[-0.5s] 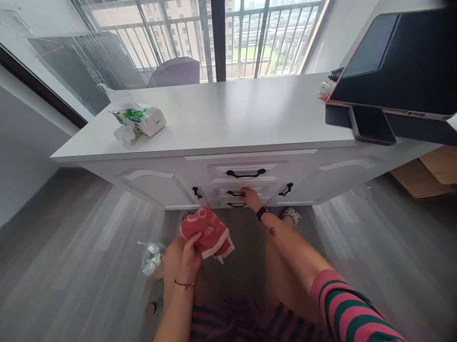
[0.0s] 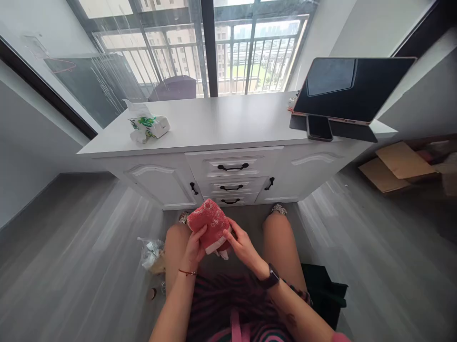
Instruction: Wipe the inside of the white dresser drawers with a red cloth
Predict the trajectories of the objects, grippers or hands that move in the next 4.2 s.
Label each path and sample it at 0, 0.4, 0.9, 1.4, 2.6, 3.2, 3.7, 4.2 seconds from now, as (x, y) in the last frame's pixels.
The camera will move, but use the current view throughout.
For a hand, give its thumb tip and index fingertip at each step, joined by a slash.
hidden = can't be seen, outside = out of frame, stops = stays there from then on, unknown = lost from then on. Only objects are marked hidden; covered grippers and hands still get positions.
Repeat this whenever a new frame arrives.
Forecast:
red cloth with white trim: (210, 226) (226, 258) (244, 294) (243, 304) (242, 285) (233, 266) (212, 254) (207, 251)
left hand: (208, 226)/(208, 219) (224, 262)/(217, 239) (234, 318)/(232, 275) (222, 302)/(230, 284) (241, 302)/(235, 275) (230, 277)/(228, 259) (208, 253)/(204, 244) (199, 248)/(198, 241)
right hand: (225, 230)/(222, 218) (246, 261)/(240, 246) (270, 294)/(261, 274) (276, 317)/(265, 292) (257, 282)/(248, 270) (246, 262)/(238, 254) (244, 219)/(242, 213) (231, 175)/(230, 168)

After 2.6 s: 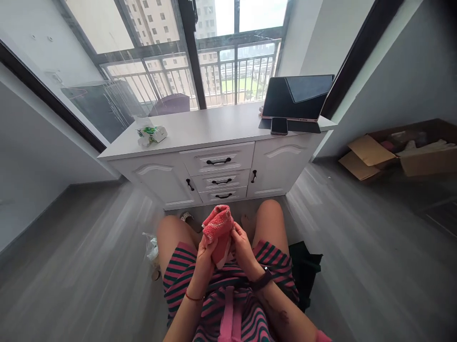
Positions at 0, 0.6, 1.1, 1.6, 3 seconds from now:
red cloth with white trim: (218, 231) (215, 225) (202, 224) (199, 224) (183, 207)
white drawer with black handle: (218, 161) (218, 161) (218, 161) (217, 161) (224, 193)
left hand: (216, 237)/(214, 227) (211, 229)/(212, 223) (198, 222)/(196, 219) (192, 221)/(192, 219) (172, 203)/(175, 199)
right hand: (228, 227)/(224, 224) (224, 221)/(220, 220) (224, 195)/(224, 193) (216, 168)/(216, 163) (220, 202)/(218, 196)

